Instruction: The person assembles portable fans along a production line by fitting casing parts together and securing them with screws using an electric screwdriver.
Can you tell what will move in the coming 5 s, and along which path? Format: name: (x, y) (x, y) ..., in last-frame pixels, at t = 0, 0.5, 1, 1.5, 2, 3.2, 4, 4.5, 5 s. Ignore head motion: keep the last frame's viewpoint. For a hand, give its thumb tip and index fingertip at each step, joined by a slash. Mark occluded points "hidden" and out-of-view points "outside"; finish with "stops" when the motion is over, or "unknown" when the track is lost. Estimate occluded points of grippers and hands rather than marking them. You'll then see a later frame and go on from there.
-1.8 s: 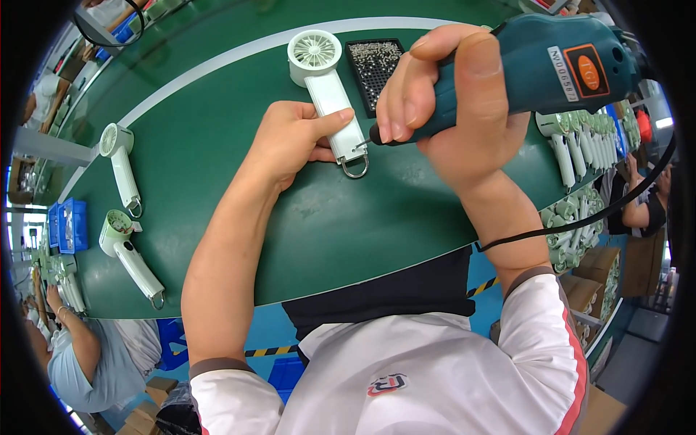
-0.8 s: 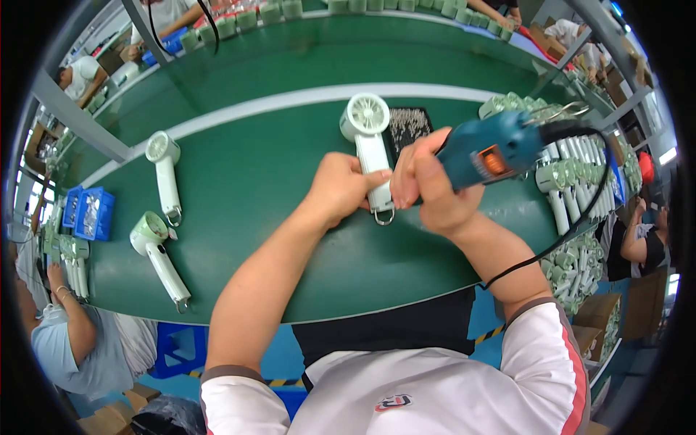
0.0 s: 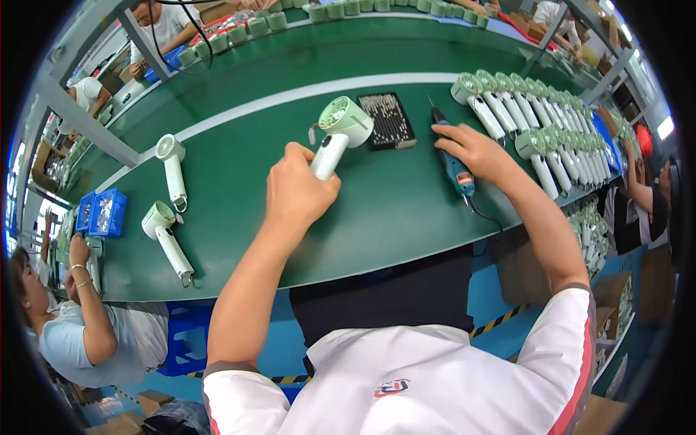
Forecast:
teal electric screwdriver: (454, 161) (454, 174) (454, 174) (454, 174) (454, 174) (428, 61) (405, 70) (400, 65) (425, 64)
white and green handheld fan: (332, 147) (338, 191) (364, 209) (381, 214) stops
left hand: (329, 174)/(306, 168) (349, 214)/(318, 211) (382, 216)/(352, 229) (351, 190)/(381, 141) (361, 199)/(383, 138) (362, 209)/(379, 164) stops
right hand: (456, 159)/(442, 141) (429, 141)/(404, 119) (389, 183)/(366, 158) (392, 177)/(352, 156) (389, 175)/(351, 163) (413, 35)/(406, 49) (385, 56)/(382, 60) (374, 57)/(374, 61) (417, 36)/(402, 43)

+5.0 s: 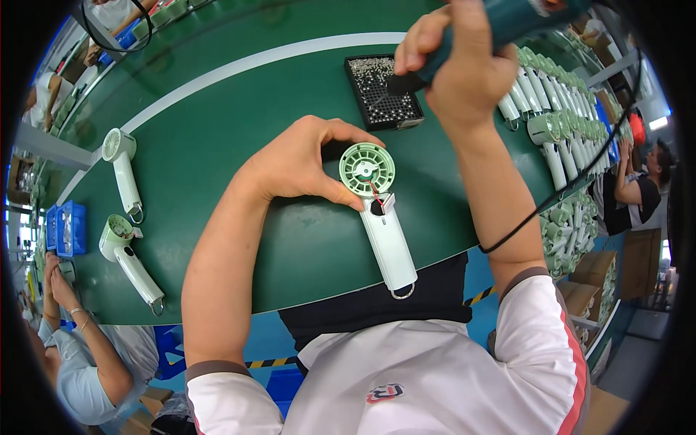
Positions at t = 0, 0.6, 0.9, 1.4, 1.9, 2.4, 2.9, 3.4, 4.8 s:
teal electric screwdriver: (487, 33) (496, 80) (456, 71) (416, 89) (528, 44) (446, 38) (440, 36) (423, 33) (409, 36)
left hand: (362, 208)/(380, 151) (355, 210)/(368, 158) (352, 207)/(365, 157) (371, 201)/(378, 163) (361, 208)/(383, 152) (357, 209)/(377, 153) (359, 209)/(379, 153) (359, 206)/(378, 151) (359, 201)/(360, 160)
right hand: outside (464, 62)/(403, 37) (383, 69)/(348, 62) (359, 102)/(354, 107) (490, 11)/(450, 7) (412, 9)/(405, 18) (404, 14)/(396, 22) (376, 15)/(373, 26) (335, 67)/(337, 65)

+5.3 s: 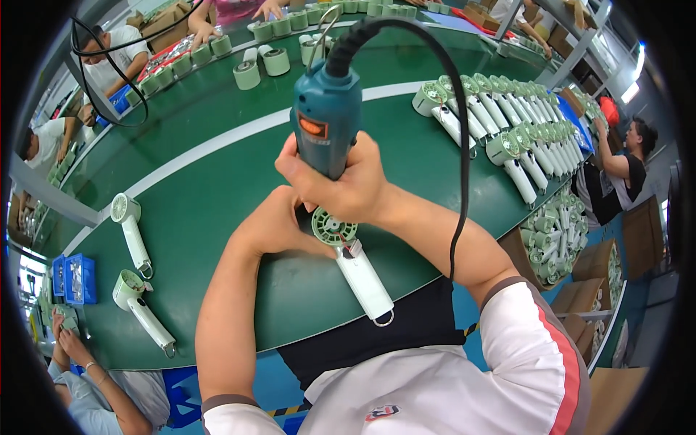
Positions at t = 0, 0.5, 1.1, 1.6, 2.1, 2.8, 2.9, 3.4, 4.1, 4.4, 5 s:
teal electric screwdriver: (325, 130) (397, 90) (379, 93) (367, 99) (431, 118) (367, 140) (366, 139) (353, 147) (408, 167) (395, 155) (395, 155)
white and green handheld fan: (353, 261) (349, 257) (348, 256) (354, 262) (344, 258) (360, 256) (362, 256) (368, 269) (355, 262) (358, 266) (365, 237)
left hand: (331, 255)/(328, 213) (332, 259)/(343, 208) (334, 254)/(344, 205) (331, 260)/(342, 209) (334, 258)/(344, 207) (326, 258)/(332, 212) (327, 259)/(332, 214) (327, 251)/(328, 210) (310, 248)/(322, 194) (316, 253)/(320, 200) (339, 223)/(329, 174)
right hand: (283, 165)/(288, 157) (371, 77)/(364, 82) (353, 82)/(348, 94) (331, 105)/(332, 107) (430, 102)/(376, 99) (317, 180)/(317, 171) (316, 188)/(319, 178) (313, 191)/(312, 178) (395, 148)/(378, 140) (381, 142)/(367, 128) (388, 246)/(393, 211)

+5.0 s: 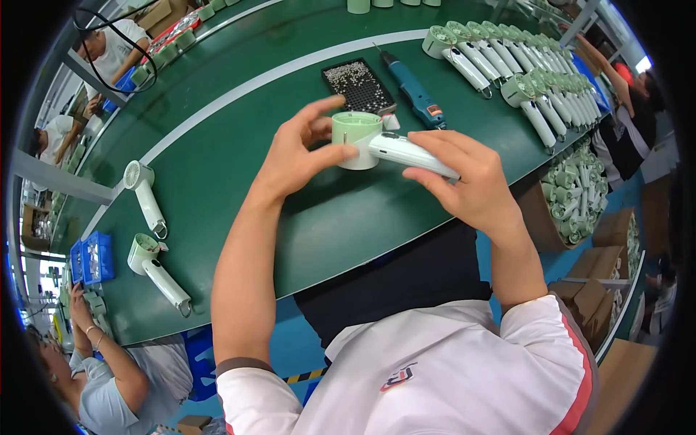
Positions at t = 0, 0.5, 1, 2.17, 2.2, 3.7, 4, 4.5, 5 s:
white and green handheld fan: (389, 147) (397, 143) (352, 156) (506, 107) (507, 108) (514, 112) stops
white and green handheld fan: (145, 197) (145, 197) (145, 197) (145, 197) (145, 197) (215, 122) (281, 153) (293, 191) (286, 122)
left hand: (360, 154)/(346, 110) (371, 175)/(351, 102) (343, 155)/(283, 97) (320, 126)/(302, 79) (321, 125)/(305, 80) (221, 129)/(231, 119) (296, 170)/(296, 142) (338, 224)/(336, 186) (280, 133)/(295, 137)
right hand: (411, 175)/(415, 137) (421, 175)/(425, 135) (391, 211)/(385, 197) (507, 133)/(520, 117) (508, 133)/(521, 117) (318, 188)/(324, 140) (338, 198)/(350, 156) (354, 228)/(361, 195) (410, 107)/(401, 83)

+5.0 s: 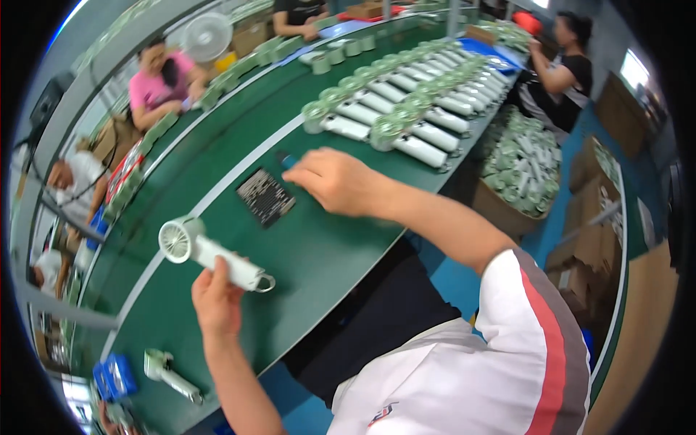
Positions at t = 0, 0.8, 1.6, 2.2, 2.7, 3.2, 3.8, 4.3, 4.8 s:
teal electric screwdriver: (299, 170) (322, 172) (284, 118) (278, 127) (276, 122) (265, 135) (269, 134) (267, 137) (262, 137)
white and green handheld fan: (211, 253) (229, 230) (224, 234) (224, 233) (228, 234) (225, 235) (223, 236) hidden hidden
left hand: (218, 257)/(232, 254) (242, 234)/(253, 240) (257, 231)/(262, 243) (256, 228)/(262, 241) (256, 237)/(262, 247) (256, 231)/(262, 242) (256, 230)/(262, 242) unknown
right hand: (306, 195)/(289, 180) (320, 170)/(300, 158) (252, 128)/(251, 132) (250, 133)/(251, 138) (251, 136)/(256, 145) (240, 148)/(244, 151) stops

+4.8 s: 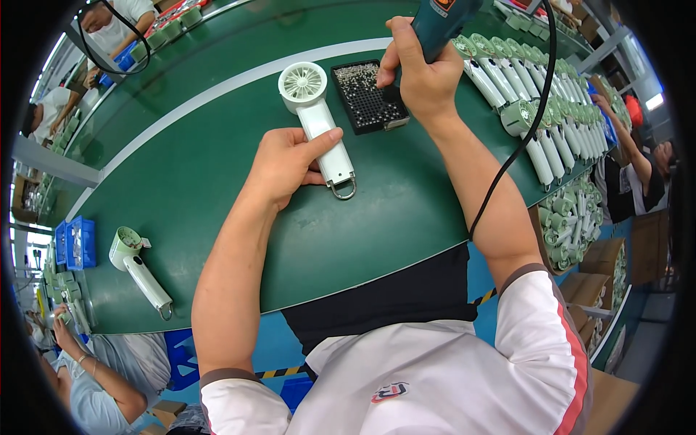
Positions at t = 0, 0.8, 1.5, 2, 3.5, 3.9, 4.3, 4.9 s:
teal electric screwdriver: (428, 33) (482, 59) (447, 90) (365, 118) (466, 123) (472, 161) stops
white and green handheld fan: hidden (320, 125) (323, 121) (304, 108) (302, 145) (322, 171) (389, 196) (391, 198)
right hand: (395, 25)/(390, 29) (459, 40)/(410, 27) (365, 109)/(346, 84) (298, 167)/(304, 129) (476, 101)/(452, 80) (371, 136)/(335, 100) (403, 161)/(350, 135) (400, 164)/(352, 142)

